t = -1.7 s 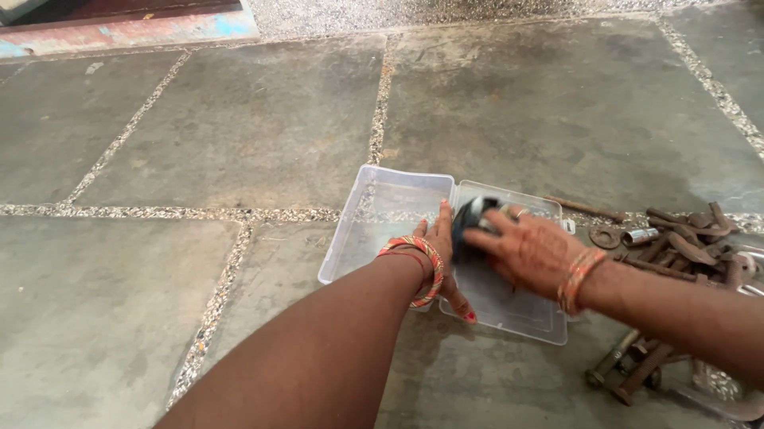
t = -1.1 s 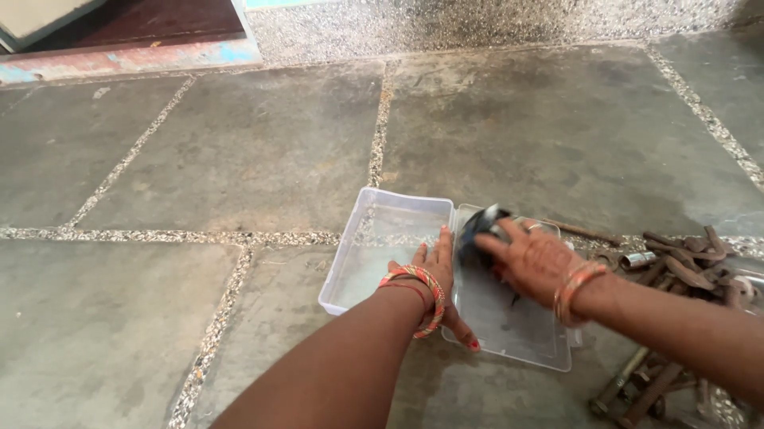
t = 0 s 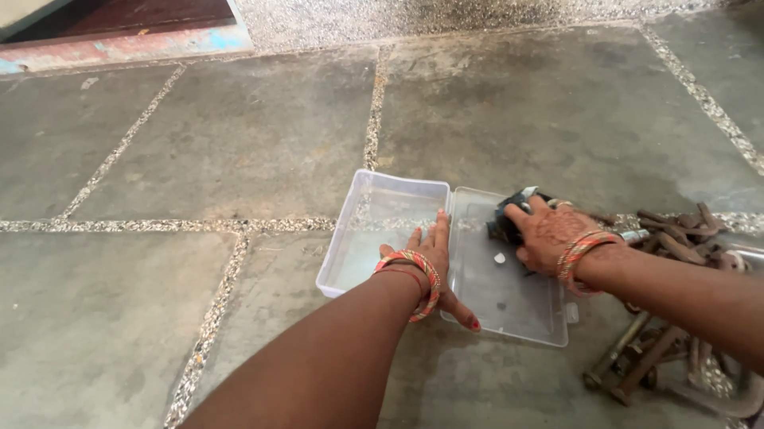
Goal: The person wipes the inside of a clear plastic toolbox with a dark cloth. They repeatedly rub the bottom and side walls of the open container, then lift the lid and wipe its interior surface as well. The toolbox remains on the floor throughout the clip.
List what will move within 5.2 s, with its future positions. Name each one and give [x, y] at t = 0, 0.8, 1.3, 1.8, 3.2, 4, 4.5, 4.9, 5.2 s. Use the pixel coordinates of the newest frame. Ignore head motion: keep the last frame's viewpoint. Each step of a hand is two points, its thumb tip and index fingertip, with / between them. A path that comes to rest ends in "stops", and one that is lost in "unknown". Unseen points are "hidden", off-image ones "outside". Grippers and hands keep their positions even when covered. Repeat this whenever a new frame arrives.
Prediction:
dark patterned cloth: [516, 214] [496, 207] [472, 278] [488, 209] [539, 290] [477, 292] [476, 255] [469, 246] [501, 209]
left hand: [475, 334]/[442, 211] [478, 336]/[444, 213] [472, 335]/[442, 215] [480, 338]/[446, 213] [485, 341]/[444, 214] [478, 341]/[441, 214] [485, 342]/[445, 215] [479, 347]/[447, 225] [486, 346]/[446, 219]
right hand: [520, 256]/[508, 216] [496, 236]/[488, 199] [495, 325]/[461, 299] [502, 244]/[480, 209] [556, 307]/[537, 288] [501, 322]/[472, 298] [496, 293]/[471, 257] [489, 285]/[467, 247] [519, 251]/[497, 215]

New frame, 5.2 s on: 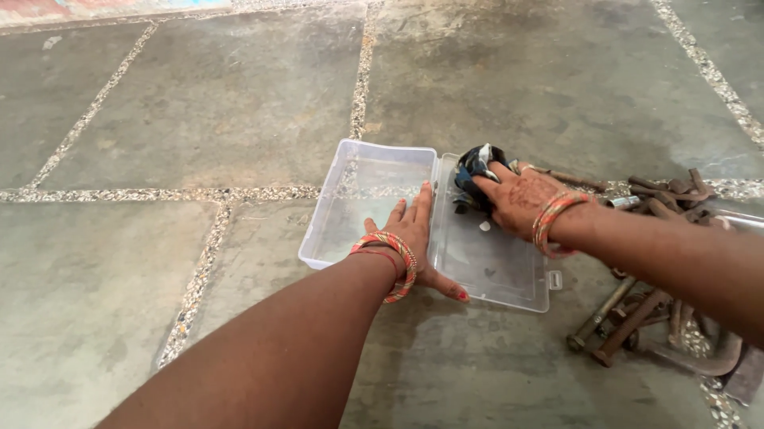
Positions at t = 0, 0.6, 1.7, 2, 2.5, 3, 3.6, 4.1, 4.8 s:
dark patterned cloth: [480, 174] [452, 241] [449, 237] [454, 186] [503, 195] [479, 280] [452, 219] [456, 210] [481, 177]
right hand: [496, 216]/[477, 181] [460, 288]/[445, 250] [472, 286]/[442, 259] [467, 216]/[446, 188] [499, 235]/[500, 200] [450, 265]/[446, 236] [471, 265]/[445, 233] [475, 261]/[446, 225] [487, 221]/[471, 185]

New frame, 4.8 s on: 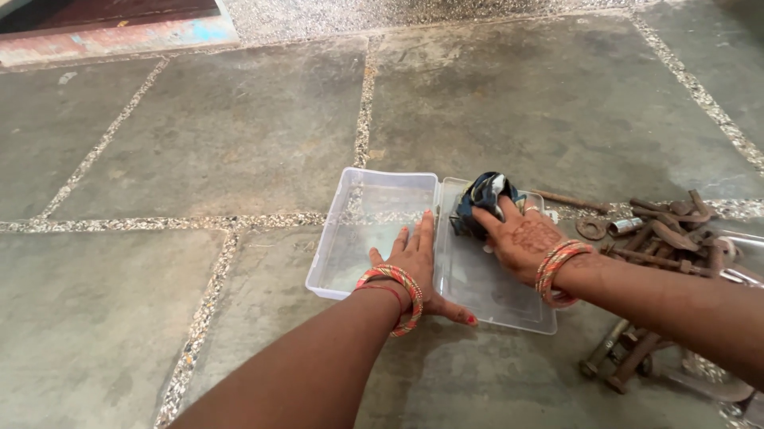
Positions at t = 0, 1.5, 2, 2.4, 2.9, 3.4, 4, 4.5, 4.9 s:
dark patterned cloth: [486, 203] [501, 242] [502, 206] [474, 264] [469, 196] [457, 261] [466, 190] [495, 231] [463, 257]
right hand: [492, 247]/[475, 211] [498, 284]/[485, 245] [494, 247]/[486, 211] [483, 311]/[461, 268] [476, 235]/[459, 203] [487, 312]/[446, 289] [485, 230]/[457, 197] [505, 274]/[486, 240] [450, 256]/[439, 228]

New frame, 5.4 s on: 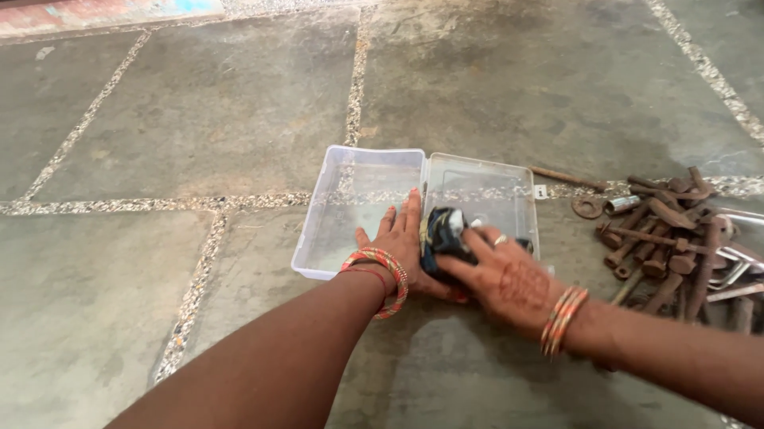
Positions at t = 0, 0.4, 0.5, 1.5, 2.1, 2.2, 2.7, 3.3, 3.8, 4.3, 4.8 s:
dark patterned cloth: [448, 241] [485, 186] [483, 192] [478, 188] [465, 184] [475, 171] [456, 227] [490, 204] [437, 212] [483, 176] [447, 241]
right hand: [472, 282]/[441, 258] [495, 234]/[477, 190] [491, 245]/[477, 197] [491, 250]/[470, 188] [487, 222]/[456, 199] [508, 210]/[473, 184] [495, 278]/[447, 235] [507, 247]/[479, 208] [457, 257]/[433, 222] [504, 217]/[476, 182] [478, 290]/[442, 246]

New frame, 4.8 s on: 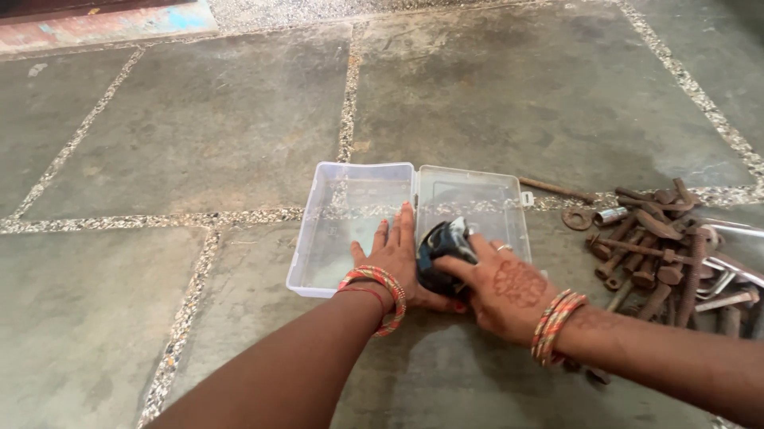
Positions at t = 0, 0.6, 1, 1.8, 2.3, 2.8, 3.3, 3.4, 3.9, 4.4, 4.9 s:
dark patterned cloth: [444, 254] [439, 181] [452, 171] [446, 218] [449, 184] [432, 261] [438, 206] [438, 188] [468, 208] [436, 259] [485, 220]
left hand: [459, 318]/[406, 204] [460, 319]/[406, 206] [462, 319]/[408, 206] [459, 316]/[406, 204] [456, 316]/[404, 205] [449, 319]/[400, 203] [452, 320]/[402, 204] [451, 319]/[403, 204] [455, 316]/[401, 204] [444, 320]/[398, 202] [417, 282]/[379, 212]
right hand: [476, 302]/[439, 259] [461, 215]/[438, 183] [478, 213]/[446, 173] [451, 247]/[443, 208] [468, 223]/[441, 191] [474, 305]/[428, 282] [464, 232]/[435, 214] [469, 221]/[438, 194] [483, 249]/[462, 205] [463, 317]/[433, 262] [506, 225]/[467, 225]

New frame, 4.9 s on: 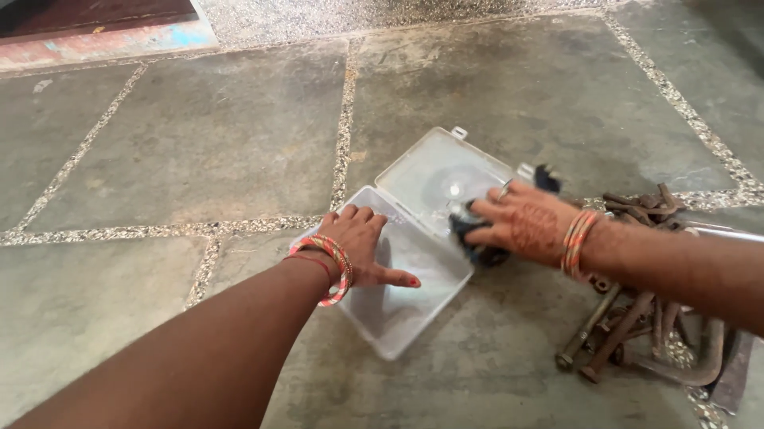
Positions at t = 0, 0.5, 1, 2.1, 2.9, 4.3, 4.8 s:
clear plastic toolbox with hinged lid: [418, 229] [430, 226] [441, 204] [439, 210] [439, 208] [441, 215] [444, 213]
dark patterned cloth: [483, 229] [400, 240] [453, 228] [407, 282] [464, 228] [434, 295] [400, 257]
left hand: [417, 290]/[380, 221] [379, 261]/[371, 229] [391, 242]/[372, 227] [377, 241]/[371, 232] [377, 247]/[369, 249] [377, 255]/[363, 245] [383, 256]/[369, 241]
right hand: [504, 234]/[467, 234] [433, 289]/[401, 244] [461, 274]/[448, 234] [444, 303]/[407, 306] [478, 256]/[456, 229] [446, 315]/[436, 294] [401, 278]/[392, 253]

